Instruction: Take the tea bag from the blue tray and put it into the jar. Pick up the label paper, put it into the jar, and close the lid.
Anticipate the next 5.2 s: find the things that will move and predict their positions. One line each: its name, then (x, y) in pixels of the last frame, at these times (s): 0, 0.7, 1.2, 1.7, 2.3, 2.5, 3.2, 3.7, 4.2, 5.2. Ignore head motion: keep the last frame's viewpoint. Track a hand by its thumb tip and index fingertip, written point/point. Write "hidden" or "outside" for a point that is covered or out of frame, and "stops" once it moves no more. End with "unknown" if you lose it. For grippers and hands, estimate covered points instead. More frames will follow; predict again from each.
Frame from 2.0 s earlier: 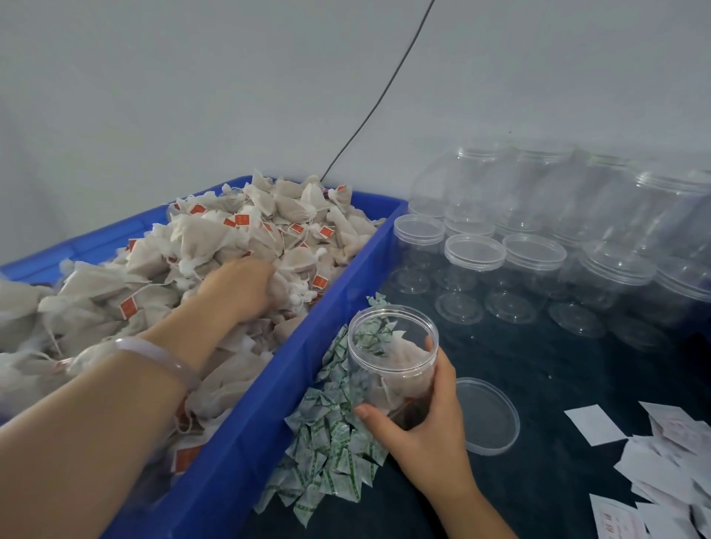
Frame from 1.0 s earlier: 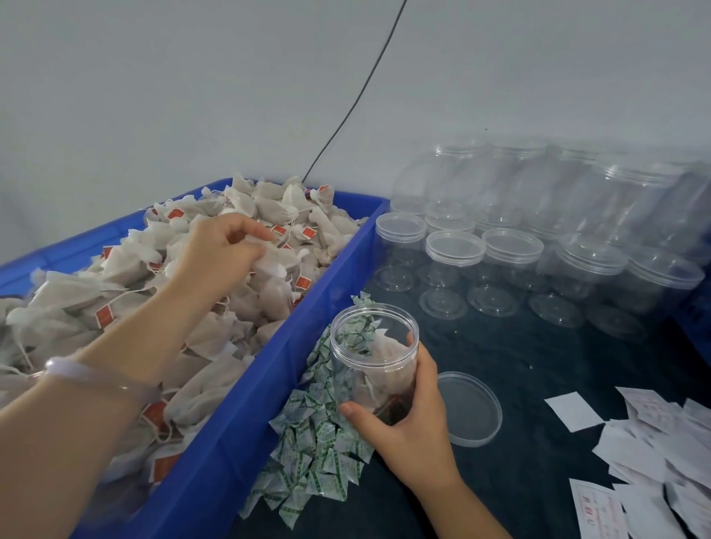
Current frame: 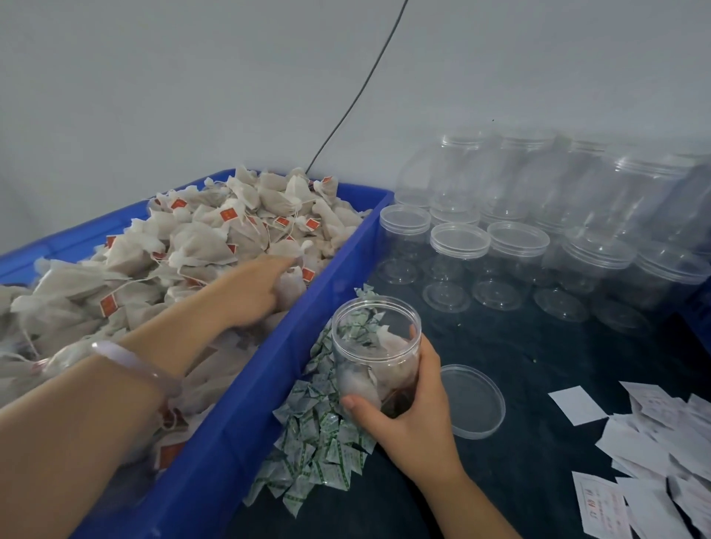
clear plastic jar: (377, 357) (378, 357) (378, 364) (376, 363) (376, 359) (377, 359) (377, 359) (387, 358) (479, 440) (491, 422)
white tea bag with red tag: hidden (289, 249) (396, 286) (383, 298) (364, 377) (365, 378) hidden hidden hidden hidden
white tea bag with red tag: (199, 244) (199, 244) (199, 244) (199, 244) (262, 255) (281, 258) (345, 269) (384, 346) (479, 421) (534, 420)
left hand: (277, 290)/(300, 259) (283, 227)/(295, 213) (387, 270)/(383, 269) (375, 289)/(374, 281) (241, 271)/(258, 259) (231, 253)/(226, 220) (355, 242)/(364, 221) (388, 303)/(413, 310) (399, 322)/(412, 320) (439, 322)/(486, 323)
right hand: (340, 401)/(397, 319) (341, 400)/(397, 318) (343, 399)/(398, 318) (341, 400)/(395, 320) (337, 402)/(396, 318) (339, 405)/(395, 321) (340, 402)/(395, 319) (346, 395)/(407, 317) (452, 508)/(481, 392) (560, 392)/(583, 364)

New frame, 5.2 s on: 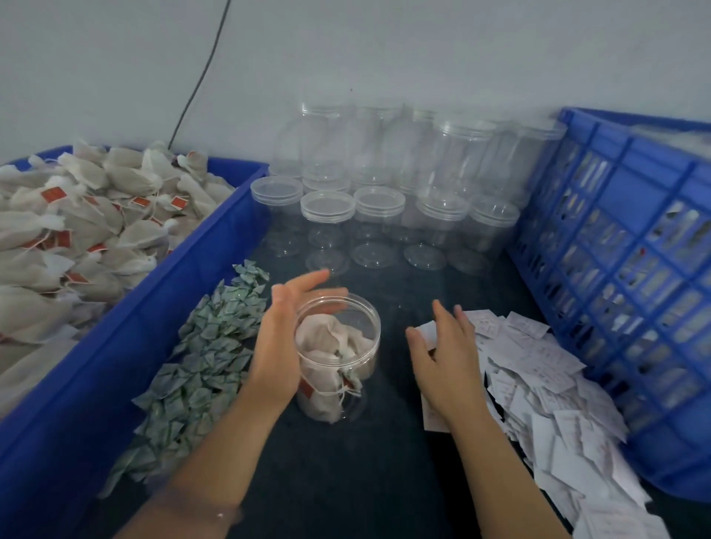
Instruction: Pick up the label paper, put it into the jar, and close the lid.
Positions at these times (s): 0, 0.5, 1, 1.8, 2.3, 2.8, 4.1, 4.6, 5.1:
clear plastic jar: (336, 358) (348, 351) (347, 351) (341, 356) (331, 354) (335, 352) (332, 350) (326, 346) (331, 351)
clear round lid: hidden hidden hidden (355, 300) (328, 320) (331, 317) (330, 315) (324, 317) (332, 314)
white paper label: (429, 335) (422, 308) (346, 339) (345, 342) (336, 337) (340, 335) (333, 329) (332, 333) (337, 328)
left hand: (277, 276)/(333, 274) (299, 305)/(359, 316) (294, 302)/(356, 308) (292, 301)/(351, 311) (300, 301)/(340, 308) (297, 289)/(344, 299) (283, 302)/(342, 311) (349, 334)/(324, 302) (277, 287)/(352, 300)
right hand: (409, 326)/(429, 301) (420, 302)/(412, 292) (366, 304)/(364, 316) (335, 318)/(338, 298) (292, 356)/(285, 297) (300, 354)/(288, 300) (289, 343)/(302, 281) (278, 375)/(300, 297) (286, 340)/(299, 284)

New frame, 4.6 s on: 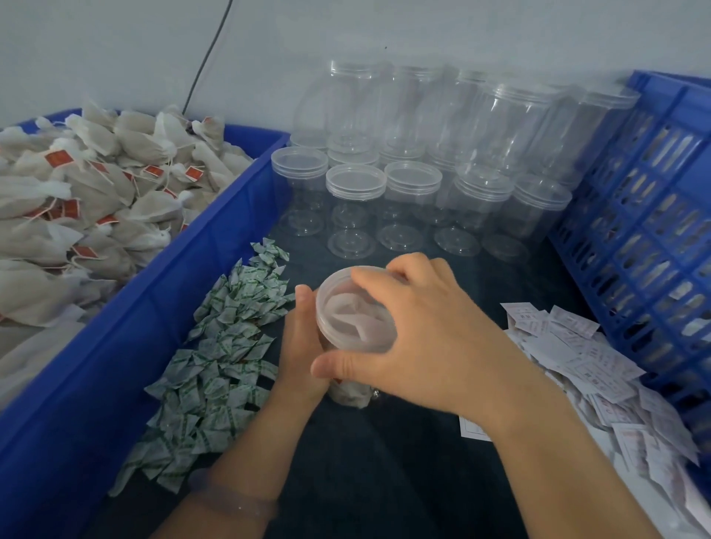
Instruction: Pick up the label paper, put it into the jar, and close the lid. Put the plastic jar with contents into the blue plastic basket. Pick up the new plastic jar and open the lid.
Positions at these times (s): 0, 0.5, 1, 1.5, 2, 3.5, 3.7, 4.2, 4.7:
clear plastic jar: (357, 340) (365, 348) (372, 342) (421, 349) hidden hidden hidden hidden hidden
clear round lid: (360, 309) (368, 305) (377, 306) (431, 324) hidden hidden hidden hidden hidden
clear plastic jar: (503, 132) (503, 132) (503, 132) (503, 132) (503, 132) (503, 132) (503, 132) (453, 218) (376, 390)
clear round lid: (522, 91) (522, 91) (522, 91) (522, 91) (522, 91) (522, 91) (522, 91) (486, 161) (404, 327)
white paper label: (364, 326) (370, 321) (375, 315) (425, 340) hidden hidden hidden hidden hidden
left hand: (384, 328)/(355, 289) (305, 272)/(389, 289) (406, 379)/(373, 289) (435, 411)/(433, 315) unknown
right hand: (309, 378)/(330, 283) (317, 336)/(329, 269) (327, 328)/(344, 277) (364, 409)/(390, 297) unknown

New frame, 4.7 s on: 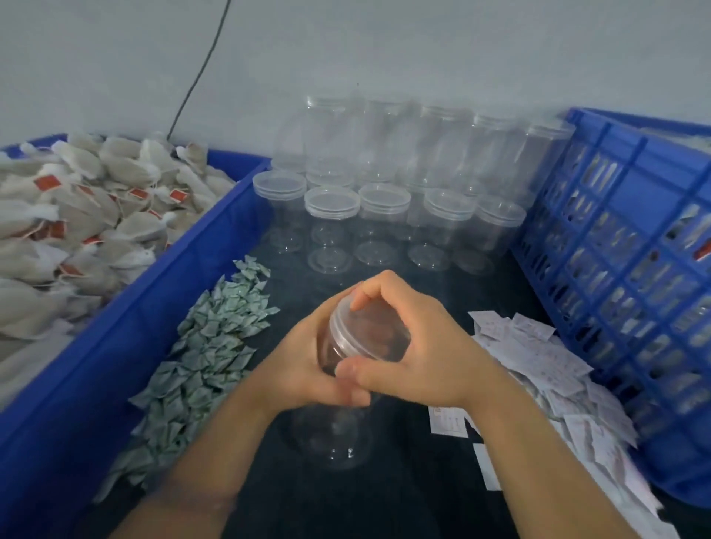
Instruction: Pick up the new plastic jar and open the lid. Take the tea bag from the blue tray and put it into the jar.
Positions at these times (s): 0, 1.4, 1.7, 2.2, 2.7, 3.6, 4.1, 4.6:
clear plastic jar: (350, 389) (309, 334) (288, 327) (239, 314) (225, 324) stops
white tea bag with red tag: hidden hidden hidden (93, 249) (220, 358) (228, 357) hidden hidden
white tea bag with red tag: hidden hidden hidden hidden (124, 233) (159, 223) (236, 351) (237, 351)
left hand: (384, 401)/(371, 303) (320, 347)/(253, 246) (126, 209)/(128, 206) (92, 228)/(88, 210) (135, 224)/(139, 218) (129, 214)/(140, 189) (43, 272)/(70, 249) (41, 265)/(38, 251)
right hand: (330, 365)/(345, 303) (321, 356)/(313, 285) (262, 399)/(289, 292) (198, 378)/(243, 277) (195, 390)/(235, 286) (200, 385)/(241, 287) stops

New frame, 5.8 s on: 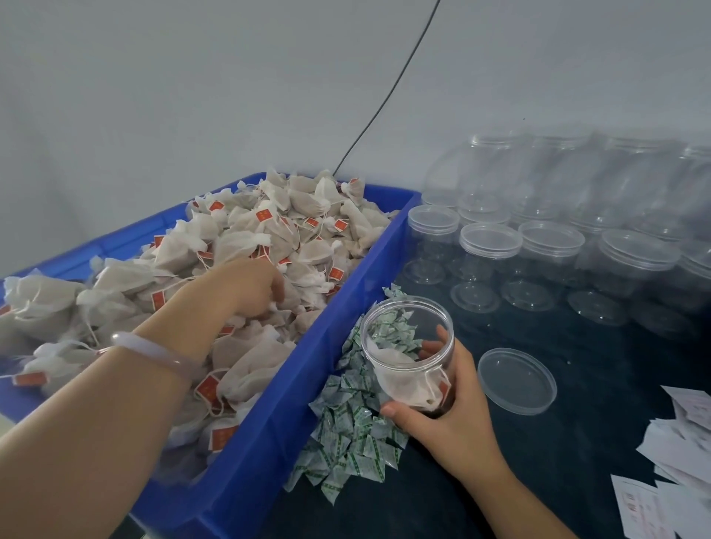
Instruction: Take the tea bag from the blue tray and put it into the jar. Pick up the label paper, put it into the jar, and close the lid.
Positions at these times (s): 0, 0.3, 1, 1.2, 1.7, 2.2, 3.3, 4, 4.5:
clear plastic jar: (408, 358) (407, 358) (408, 357) (409, 358) (410, 357) (474, 351) (499, 397) (513, 390) (499, 389)
white tea bag with red tag: (405, 380) (404, 377) (412, 392) (413, 393) hidden hidden hidden hidden hidden
white tea bag with red tag: hidden (285, 261) (424, 356) (427, 356) hidden hidden hidden hidden hidden
white tea bag with red tag: hidden hidden (307, 290) (311, 286) (407, 349) (459, 339) (485, 386) (495, 381) (483, 379)
small green desiccant packet: hidden hidden hidden hidden hidden hidden (526, 311) (519, 440) (521, 427)
left hand: (264, 310)/(284, 302) (288, 231)/(291, 235) (282, 290)/(300, 277) (301, 291)/(291, 292) (407, 330)/(416, 305) (423, 260)/(441, 258) (528, 311)/(518, 313) (480, 332)/(513, 327) (441, 336)/(493, 348)
right hand: (378, 415)/(425, 327) (377, 416)/(428, 326) (378, 411)/(427, 327) (378, 413)/(427, 326) (378, 404)/(423, 325) (439, 390)/(481, 325) (475, 445)/(510, 369) (555, 379)/(502, 365) (650, 454)/(667, 467)

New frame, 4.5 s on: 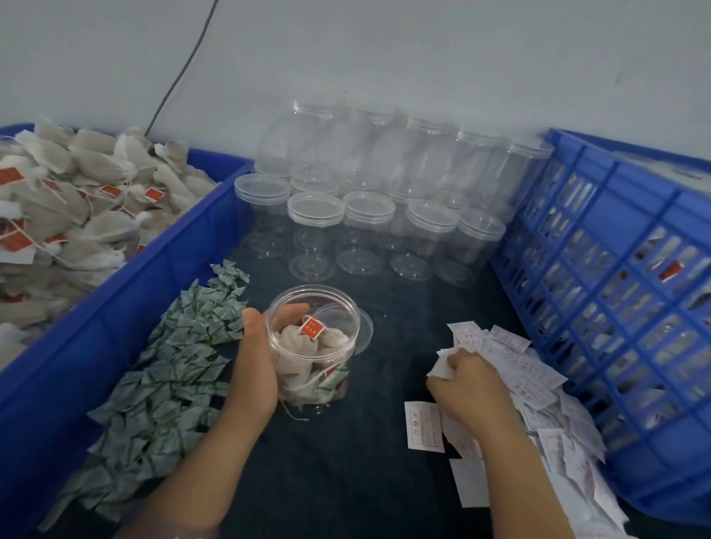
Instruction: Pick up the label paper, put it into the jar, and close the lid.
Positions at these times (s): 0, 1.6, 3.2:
clear round lid: (345, 330) hidden (320, 321)
white paper label: (447, 361) (313, 346) (319, 342)
left hand: (249, 306)/(311, 311) (262, 303)/(321, 312) (270, 297)/(335, 315)
right hand: (435, 377)/(445, 383) (336, 328)/(357, 308) (281, 353)/(279, 296)

